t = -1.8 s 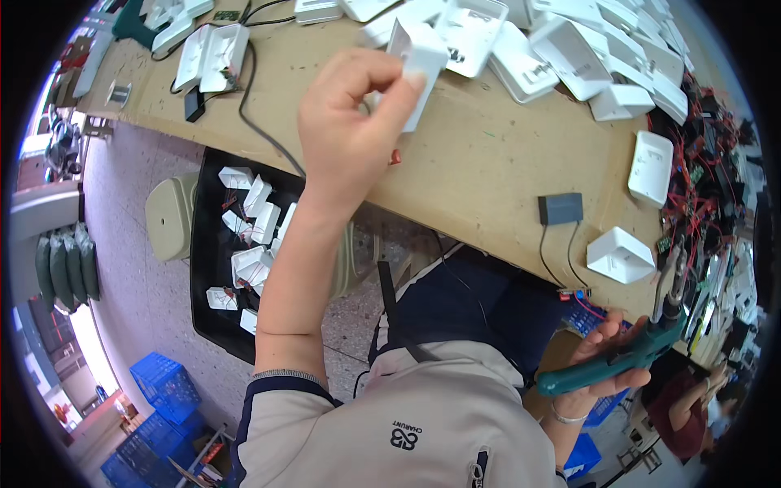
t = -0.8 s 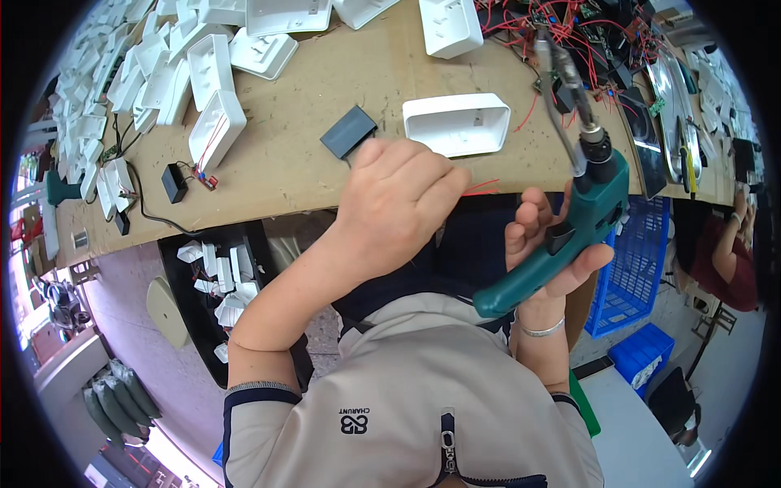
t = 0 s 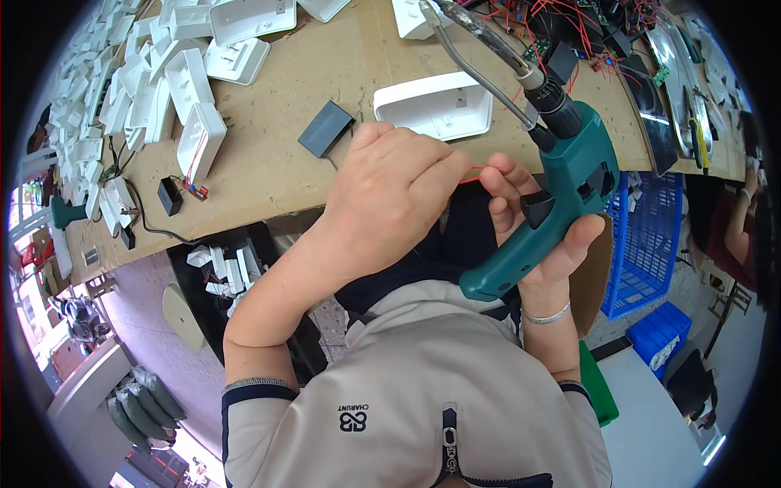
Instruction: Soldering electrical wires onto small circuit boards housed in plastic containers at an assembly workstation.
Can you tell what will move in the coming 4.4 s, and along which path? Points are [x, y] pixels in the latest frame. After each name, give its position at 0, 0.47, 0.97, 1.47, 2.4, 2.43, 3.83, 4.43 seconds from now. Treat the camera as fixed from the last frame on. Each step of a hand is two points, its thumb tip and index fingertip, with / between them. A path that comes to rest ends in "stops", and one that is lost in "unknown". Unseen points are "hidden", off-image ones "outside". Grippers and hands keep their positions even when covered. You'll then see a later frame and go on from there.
green soldering gun: [571, 173] [581, 160] [570, 148] [639, 250] [626, 284] [626, 284] [560, 125] [637, 236]
white plastic casing: [433, 107] [433, 107] [433, 107] [433, 107] [421, 87] [427, 90] [429, 108] [429, 102]
black module with circuit board and red wires: [326, 129] [312, 123] [309, 127] [310, 134] [304, 137] [306, 136] [321, 147] [318, 149]
left hand: [441, 182]/[461, 164] [419, 162]/[427, 145] [438, 143]/[441, 133] [443, 146]/[442, 137] [423, 111]/[417, 104] [426, 116]/[422, 109] [454, 180]/[446, 172] [432, 119]/[431, 112]
right hand: [608, 223]/[521, 142] [612, 198]/[536, 109] [605, 194]/[536, 113] [619, 323]/[617, 218] [601, 353]/[598, 254] [602, 352]/[599, 254] [602, 169]/[519, 93] [637, 320]/[602, 212]

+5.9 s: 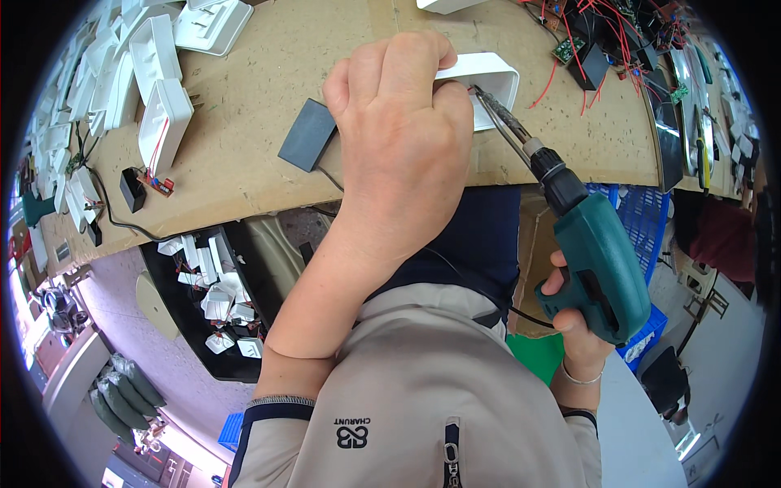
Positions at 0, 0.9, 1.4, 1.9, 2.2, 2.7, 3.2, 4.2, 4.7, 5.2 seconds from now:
green soldering gun: [596, 254] [594, 254] [595, 262] [597, 265] [593, 266] [587, 261] [589, 263] [607, 294] [614, 300] [616, 301]
left hand: [446, 100]/[443, 105] [447, 104]/[441, 107] [447, 102]/[440, 109] [447, 102]/[441, 109] [449, 102]/[451, 90] [450, 102]/[449, 91] [450, 101]/[450, 91] [446, 100]/[449, 88] [461, 120]/[449, 98] [451, 160]/[444, 126]
right hand: [548, 330]/[581, 230] [533, 327]/[586, 234] [540, 335]/[583, 239] [545, 343]/[581, 244] [538, 339]/[574, 244] [531, 331]/[564, 241] [534, 335]/[573, 248] [555, 376]/[578, 268] [567, 373]/[580, 269] [570, 369]/[588, 268]

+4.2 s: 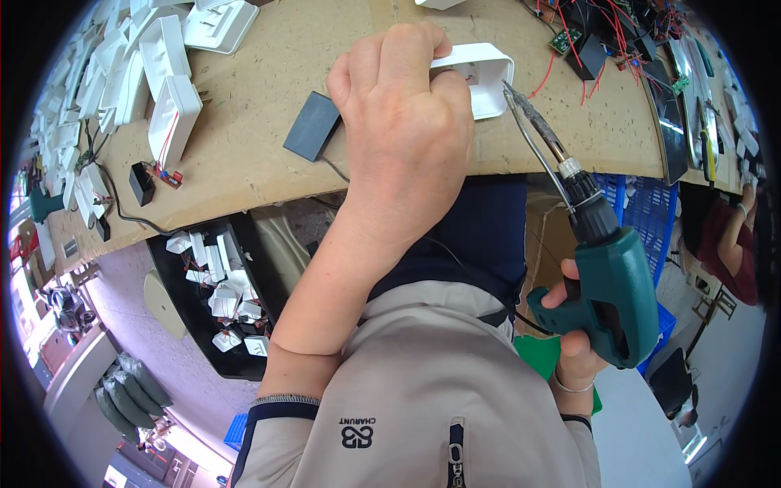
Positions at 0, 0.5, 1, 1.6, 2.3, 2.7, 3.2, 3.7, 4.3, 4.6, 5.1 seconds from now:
green soldering gun: [613, 283] [620, 290] [622, 291] [622, 283] [646, 182] [621, 133] [626, 133] [684, 251] [604, 293] [596, 282] [603, 261]
left hand: [446, 93]/[448, 80] [461, 111]/[448, 90] [452, 151]/[443, 116] [447, 135]/[455, 116] [458, 144]/[468, 140] [465, 145]/[466, 145] [467, 157]/[473, 150] [462, 126]/[461, 120] [458, 95]/[454, 86] stops
right hand: [561, 367]/[583, 259] [573, 364]/[586, 260] [576, 361]/[594, 259] [580, 356]/[593, 255] [535, 202]/[599, 138] [509, 160]/[552, 92] [511, 161]/[551, 99] [591, 249]/[651, 188] [547, 315]/[584, 263] [542, 305]/[580, 249] [545, 291]/[586, 228]

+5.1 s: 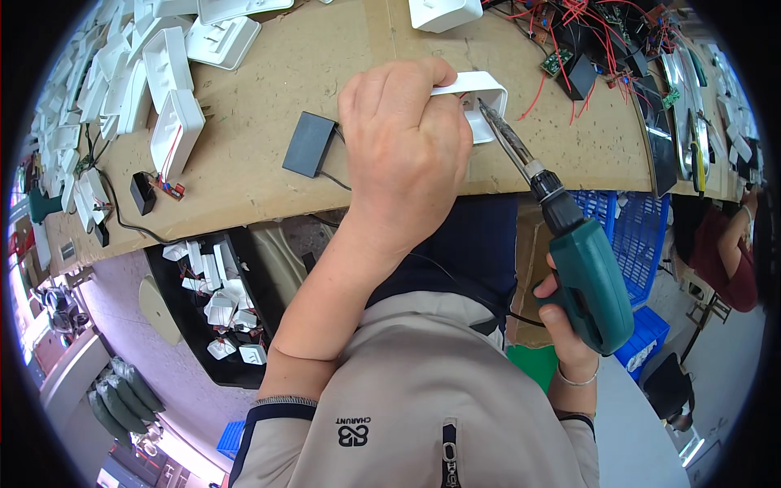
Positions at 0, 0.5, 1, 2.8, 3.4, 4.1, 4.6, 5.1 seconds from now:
green soldering gun: [588, 274] [589, 261] [589, 260] [591, 277] [568, 289] [581, 281] [630, 296] [653, 280]
white plastic casing: [451, 109] [452, 109] [452, 109] [473, 108] [441, 103] [432, 105] [448, 106] [194, 192]
black module with circuit board and red wires: [310, 144] [310, 144] [310, 144] [310, 144] [310, 144] [310, 144] [310, 144] [248, 239]
left hand: [449, 114]/[447, 108] [446, 114]/[444, 108] [444, 112]/[445, 111] [457, 115]/[455, 110] [420, 108]/[427, 96] [415, 107]/[417, 95] [441, 147]/[420, 65] [206, 254]/[193, 141]
right hand: [533, 304]/[573, 243] [535, 296]/[576, 233] [535, 299]/[577, 236] [535, 310]/[576, 249] [533, 329]/[593, 268] [540, 323]/[593, 263] [586, 329]/[614, 263] [613, 307]/[642, 246]

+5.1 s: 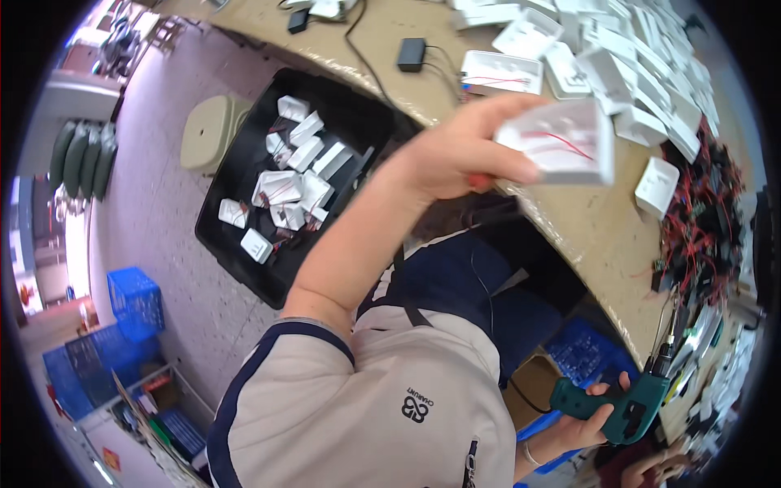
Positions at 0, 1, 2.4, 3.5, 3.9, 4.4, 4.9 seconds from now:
green soldering gun: [635, 405] [637, 401] [624, 406] [648, 380] [654, 297] [651, 318] [653, 315]
black module with circuit board and red wires: hidden hidden hidden [617, 134] [611, 215] [601, 202] hidden
left hand: [535, 175]/[552, 114] [642, 184]/[634, 170] [677, 188]/[682, 182] [658, 113]/[654, 115] [642, 196]/[646, 195] [617, 269]/[625, 268] [612, 217]/[620, 217]
right hand: [608, 407]/[635, 386] [613, 401]/[639, 381] [608, 403]/[626, 387] [625, 400]/[643, 351] [645, 331]/[644, 251] [640, 349]/[632, 282] [646, 333]/[650, 285]

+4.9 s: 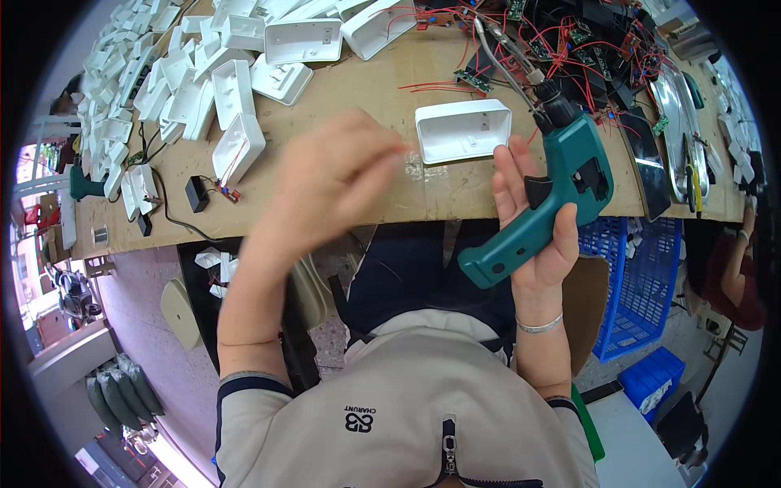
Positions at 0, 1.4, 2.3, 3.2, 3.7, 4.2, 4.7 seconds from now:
green soldering gun: [574, 171] [574, 180] [634, 272] [583, 279] [582, 268] [584, 248] [584, 245]
left hand: [390, 156]/[399, 145] [455, 193]/[462, 184] [459, 162]/[458, 151] [462, 137]/[455, 135] [463, 134]/[458, 132] [464, 133]/[461, 127] [459, 133]/[456, 136]
right hand: [576, 204]/[547, 141] [564, 213]/[553, 153] [591, 312]/[609, 240] [539, 318]/[559, 263] [538, 307]/[564, 251] [538, 292]/[560, 244] [540, 286]/[567, 239]

